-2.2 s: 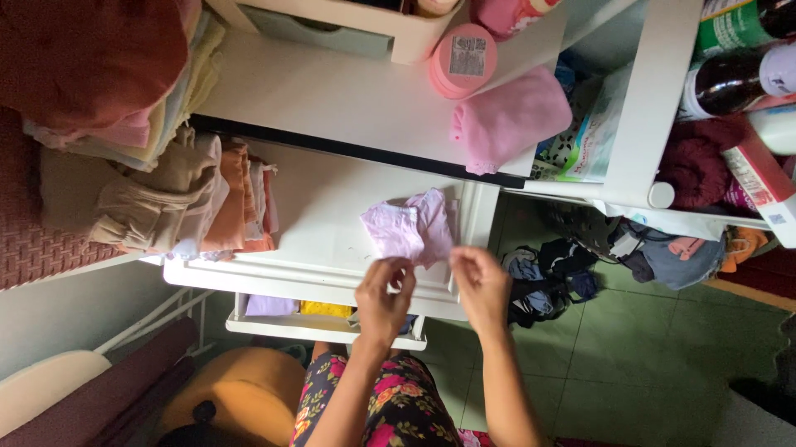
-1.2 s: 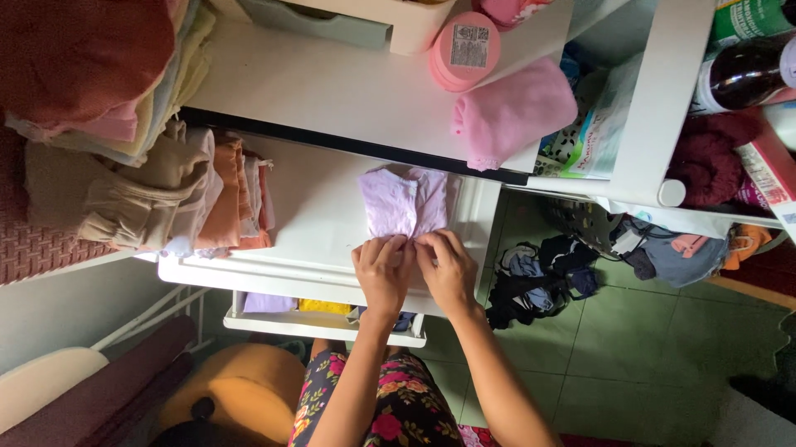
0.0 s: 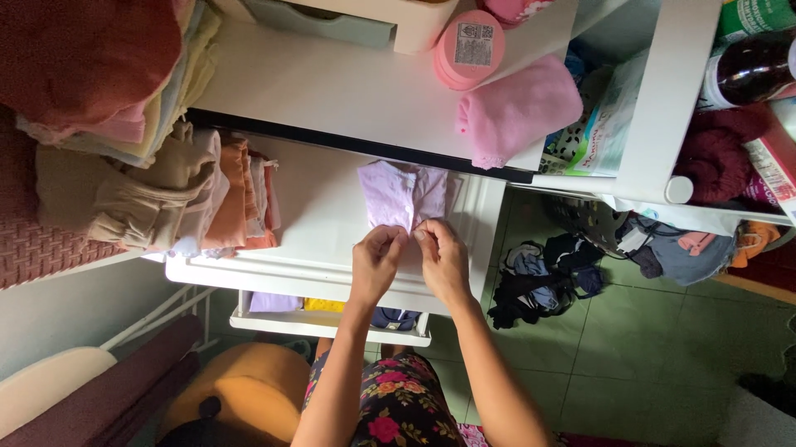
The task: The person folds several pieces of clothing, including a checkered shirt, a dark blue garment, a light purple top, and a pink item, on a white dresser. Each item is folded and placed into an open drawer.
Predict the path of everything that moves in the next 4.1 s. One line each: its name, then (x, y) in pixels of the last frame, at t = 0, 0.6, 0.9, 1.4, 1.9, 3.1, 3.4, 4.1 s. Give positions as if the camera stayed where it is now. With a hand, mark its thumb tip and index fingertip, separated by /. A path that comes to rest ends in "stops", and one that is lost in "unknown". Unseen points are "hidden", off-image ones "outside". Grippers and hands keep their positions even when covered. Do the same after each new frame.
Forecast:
light purple buttoned top: (404, 201) (401, 197) (401, 196) (399, 193) (397, 191) (393, 193) stops
left hand: (405, 234)/(409, 240) (405, 230)/(411, 226) (407, 227)/(405, 217) (404, 222)/(407, 223) (406, 223)/(408, 222) (406, 226)/(402, 223) (408, 229)/(407, 222) (409, 229)/(404, 229)
right hand: (418, 231)/(417, 232) (416, 230)/(416, 226) (418, 221)/(417, 219) (416, 220)/(415, 221) (417, 216)/(416, 213) (416, 219)/(413, 216) stops

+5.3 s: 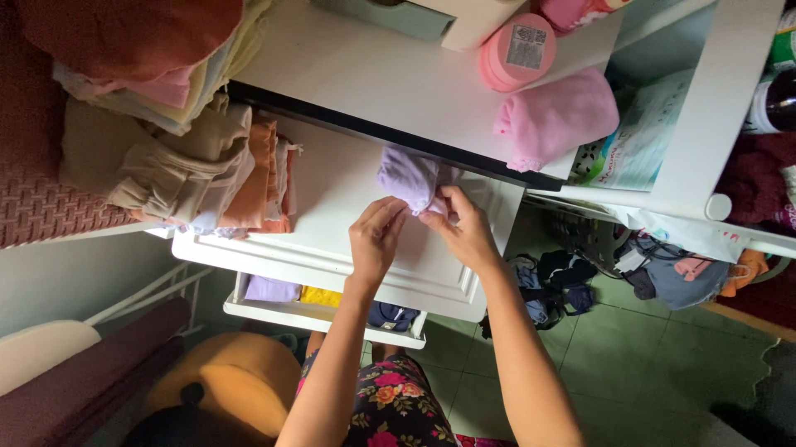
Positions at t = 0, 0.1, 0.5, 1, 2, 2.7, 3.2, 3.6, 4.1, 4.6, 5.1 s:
light purple buttoned top: (412, 179) (412, 179) (411, 178) (408, 186) (422, 231) (420, 237) (417, 233) (417, 233) (369, 341) (324, 292) (323, 289)
left hand: (409, 208)/(409, 206) (411, 208)/(410, 205) (407, 206)/(407, 209) (368, 194)/(348, 175) (396, 217)/(397, 231) (393, 215)/(386, 215) (424, 253)/(417, 212) (376, 254)/(354, 226) (356, 351)/(344, 328) (313, 297)/(306, 290) (315, 293)/(316, 266)
right hand: (420, 214)/(432, 197) (421, 212)/(431, 198) (423, 203)/(438, 196) (453, 210)/(472, 197) (452, 220)/(450, 227) (447, 210)/(454, 233) (412, 244)/(436, 201) (482, 233)/(496, 212) (371, 353)/(385, 328) (337, 291)/(351, 287) (331, 299)/(332, 275)

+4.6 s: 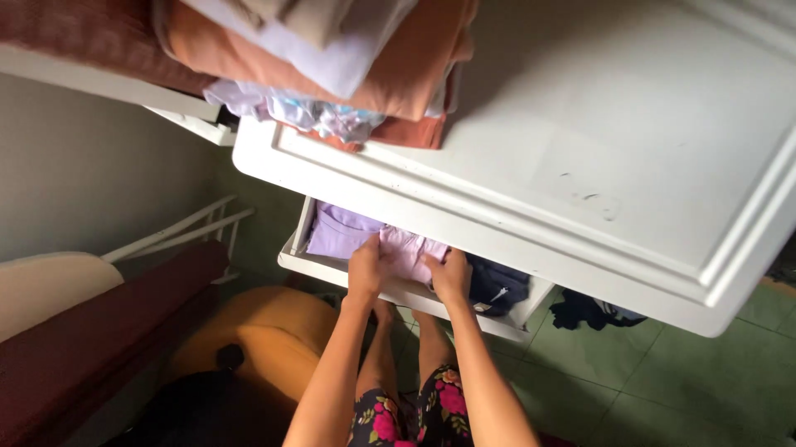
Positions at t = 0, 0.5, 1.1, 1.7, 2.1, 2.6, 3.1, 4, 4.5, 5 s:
salmon pink ruffled top: hidden hidden hidden hidden hidden hidden hidden (788, 191) outside outside
left hand: (393, 260)/(384, 250) (395, 254)/(401, 219) (409, 312)/(402, 268) (498, 326)/(476, 215) unknown
right hand: (425, 256)/(442, 252) (418, 265)/(421, 234) (453, 341)/(447, 307) (627, 174)/(615, 139) unknown

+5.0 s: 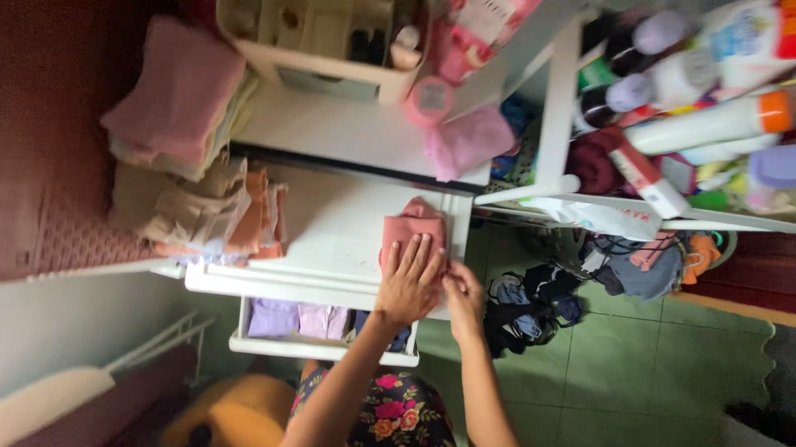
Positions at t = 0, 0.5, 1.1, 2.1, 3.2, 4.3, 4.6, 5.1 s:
salmon pink ruffled top: (413, 242) (408, 281) (312, 363) (317, 320) (291, 321) stops
beige ruffled top: (180, 207) (180, 207) (180, 207) (180, 207) (180, 207) (184, 229) (221, 309) (298, 320)
left hand: (439, 290)/(445, 249) (408, 305)/(398, 272) (304, 378)/(298, 334) (312, 322)/(311, 309) (256, 282)/(256, 259) (175, 262)/(167, 250) (215, 364)/(218, 326) (261, 303)/(296, 293)
right hand: (444, 276)/(447, 259) (447, 302)/(451, 274) (322, 350)/(337, 333) (329, 327)/(316, 293) (249, 175)/(219, 138) (244, 272)/(229, 258) (211, 321)/(220, 281) (319, 332)/(328, 294)

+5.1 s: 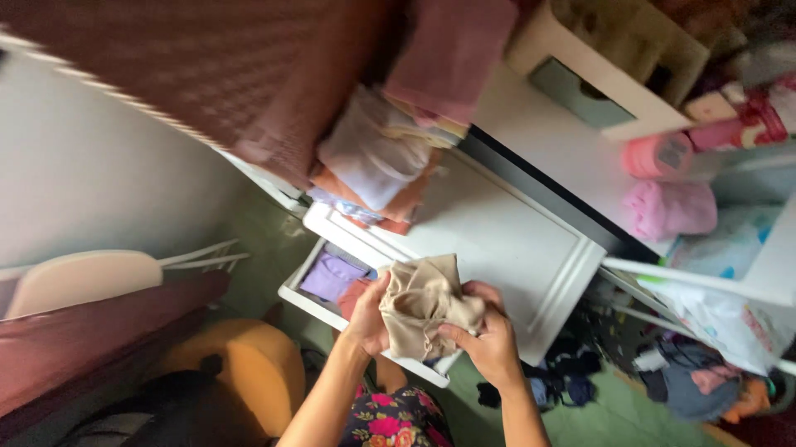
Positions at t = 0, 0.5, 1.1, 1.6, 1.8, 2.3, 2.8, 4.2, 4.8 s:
beige ruffled top: (425, 307) (467, 315) (404, 340) (326, 286) (338, 280) (331, 281) stops
white folded garment: (373, 151) (373, 151) (373, 151) (373, 151) (373, 151) (373, 151) (373, 151) (386, 216) (397, 352)
left hand: (388, 272)/(422, 277) (457, 314)/(471, 302) (373, 333)/(368, 301) (307, 278)/(302, 276) (322, 278)/(313, 281) (339, 296)/(333, 285) (354, 290)/(351, 266) (317, 210)/(382, 209) (392, 290)/(422, 290)
right hand: (442, 328)/(463, 293) (502, 345)/(509, 339) (430, 334)/(427, 328) (338, 286)/(349, 283) (353, 285)/(360, 277) (366, 306)/(375, 301) (361, 301)/(374, 275) (395, 247)/(393, 237) (402, 379)/(438, 336)

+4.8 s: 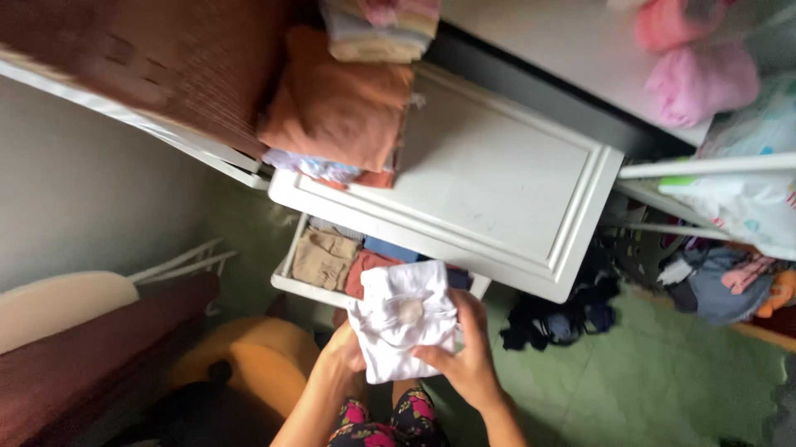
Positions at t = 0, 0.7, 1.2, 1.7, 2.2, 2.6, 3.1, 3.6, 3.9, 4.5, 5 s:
white folded garment: (404, 320) (440, 349) (441, 350) (448, 288) hidden hidden hidden hidden hidden (425, 291) hidden
peach folded garment: (338, 109) (338, 109) (338, 109) (338, 109) (338, 109) (338, 109) (338, 109) (338, 109) (338, 109) (338, 133) (456, 266)
left hand: (384, 251)/(420, 245) (430, 340)/(440, 322) (431, 364)/(435, 336) (445, 281)/(431, 285) (445, 251)/(434, 248) (448, 275)/(436, 263) (463, 288)/(454, 270) (440, 303)/(437, 290) (340, 272)/(386, 253) (281, 233)/(351, 214) (383, 241)/(421, 232)
right hand: (416, 349)/(448, 292) (439, 364)/(455, 351) (443, 341)/(463, 336) (466, 284)/(462, 288) (465, 262)/(467, 261) (455, 277)/(460, 272) (455, 278)/(460, 266) (433, 287)/(432, 283) (410, 146)/(426, 133) (415, 135)/(414, 129) (546, 295)/(542, 301)

